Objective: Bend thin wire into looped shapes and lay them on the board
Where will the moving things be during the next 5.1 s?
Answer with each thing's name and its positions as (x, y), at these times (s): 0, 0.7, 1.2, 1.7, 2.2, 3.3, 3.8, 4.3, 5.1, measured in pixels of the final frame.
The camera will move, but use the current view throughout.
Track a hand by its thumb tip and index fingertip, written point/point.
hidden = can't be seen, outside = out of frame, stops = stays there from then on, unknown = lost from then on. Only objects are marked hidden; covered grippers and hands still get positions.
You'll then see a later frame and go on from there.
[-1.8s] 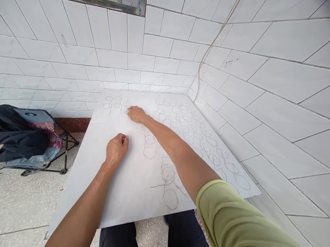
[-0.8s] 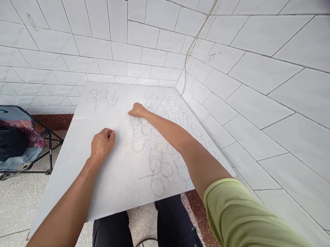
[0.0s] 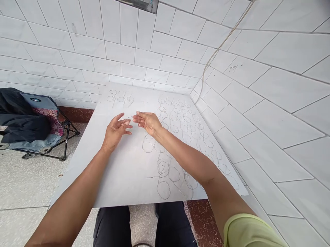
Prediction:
thin wire loop: (129, 122) (131, 126) (130, 129) (124, 119) (106, 111) (108, 106) stops
thin wire loop: hidden hidden hidden hidden hidden hidden hidden (161, 107) (126, 126)
left hand: (130, 123)/(125, 114) (125, 121)/(127, 124) (124, 121)/(125, 125) (119, 125)/(121, 129) (128, 137)/(129, 139) (129, 135)/(129, 137) (130, 134)/(127, 137) (130, 133)/(128, 137) (129, 124)/(120, 113)
right hand: (136, 112)/(138, 114) (135, 129)/(138, 130) (133, 133)/(135, 134) (125, 115)/(128, 116) (107, 111)/(109, 111) (146, 102)/(147, 103) (161, 113)/(157, 110) (164, 108)/(162, 109) (132, 129)/(131, 133)

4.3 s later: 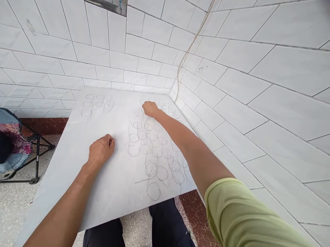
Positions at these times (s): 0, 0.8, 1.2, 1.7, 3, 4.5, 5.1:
thin wire loop: (143, 110) (106, 135) (103, 136) (103, 140) (109, 139) (98, 118) (97, 116)
left hand: (114, 141)/(111, 145) (109, 131)/(99, 121) (89, 127)/(100, 126) (93, 124)/(103, 132) (97, 125)/(110, 134) (89, 127)/(93, 135) (89, 127)/(93, 135)
right hand: (146, 111)/(144, 112) (115, 136)/(114, 140) (113, 137)/(113, 141) (110, 142)/(115, 146) (125, 144)/(119, 146) (104, 119)/(102, 121) (101, 116)/(102, 120)

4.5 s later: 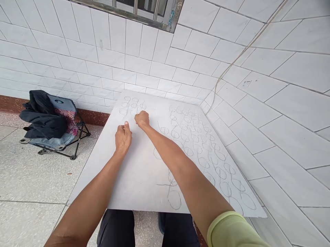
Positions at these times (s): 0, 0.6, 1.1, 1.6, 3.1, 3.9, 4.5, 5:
thin wire loop: hidden hidden hidden (167, 124) (147, 130) (150, 141) (146, 117) (143, 115)
left hand: (129, 122)/(129, 129) (128, 122)/(129, 129) (129, 122)/(130, 129) (132, 122)/(131, 130) (148, 131)/(149, 139) (148, 139)/(146, 148) (139, 126)/(138, 133) (140, 127)/(137, 135)

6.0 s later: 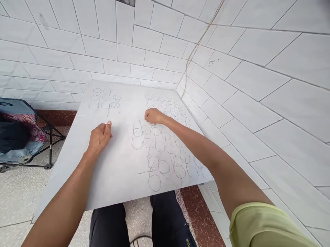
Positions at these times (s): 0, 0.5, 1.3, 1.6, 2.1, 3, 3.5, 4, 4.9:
thin wire loop: (138, 124) (140, 120) (117, 121) (117, 126) (119, 130) (119, 130) (117, 132) stops
left hand: (111, 123)/(110, 132) (112, 123)/(111, 132) (112, 120)/(119, 126) (116, 124)/(120, 132) (114, 123)/(120, 127) (113, 127)/(114, 119) (107, 128)/(113, 124) (105, 121)/(108, 118) (107, 125)/(112, 125)
right hand: (145, 120)/(147, 120) (142, 117)/(143, 118) (125, 117)/(128, 121) (128, 123)/(129, 124) (128, 132)/(123, 133) (127, 133)/(126, 135) (123, 135)/(123, 137) (125, 133)/(124, 135) (123, 138)/(125, 143)

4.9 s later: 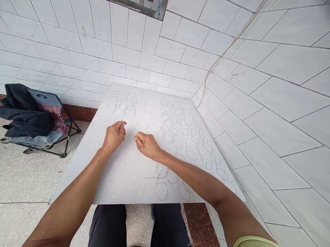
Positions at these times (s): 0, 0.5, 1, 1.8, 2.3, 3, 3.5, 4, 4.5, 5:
thin wire loop: (130, 132) (130, 130) (108, 122) (106, 122) (106, 118) (109, 114) stops
thin wire loop: hidden hidden hidden hidden hidden (150, 135) (147, 126) (138, 127) (125, 134) (126, 124)
left hand: (124, 125)/(128, 125) (118, 121)/(122, 126) (94, 117)/(96, 119) (93, 114)/(97, 118) (90, 113)/(94, 119) (99, 113)/(104, 119) (106, 115)/(108, 119) (132, 125)/(127, 116) (119, 117)/(125, 121) unknown
right hand: (136, 139)/(138, 144) (138, 137)/(137, 141) (112, 121)/(113, 121) (108, 124)/(106, 124) (105, 122)/(105, 123) (150, 128)/(151, 130) (159, 123)/(157, 126) (141, 131)/(144, 130) (126, 138)/(128, 139) (126, 131)/(127, 131)

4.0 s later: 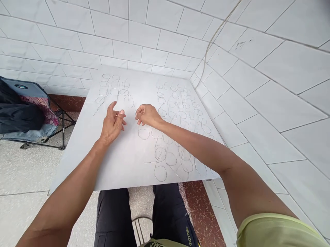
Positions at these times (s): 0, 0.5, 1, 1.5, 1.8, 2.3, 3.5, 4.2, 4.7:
thin wire loop: (131, 113) (117, 122) (117, 110) (109, 104) (110, 104) (109, 104) (112, 101) stops
thin wire loop: (144, 132) (144, 132) (144, 132) (144, 132) (144, 132) (144, 132) (144, 132) (137, 131) (134, 129)
left hand: (124, 111)/(117, 102) (108, 103)/(116, 107) unknown
right hand: (135, 117)/(137, 115) (118, 126)/(121, 126) (119, 118)/(120, 118) (109, 105)/(110, 105) (114, 109)/(116, 108) (112, 111)/(111, 110) (144, 123)/(144, 127) stops

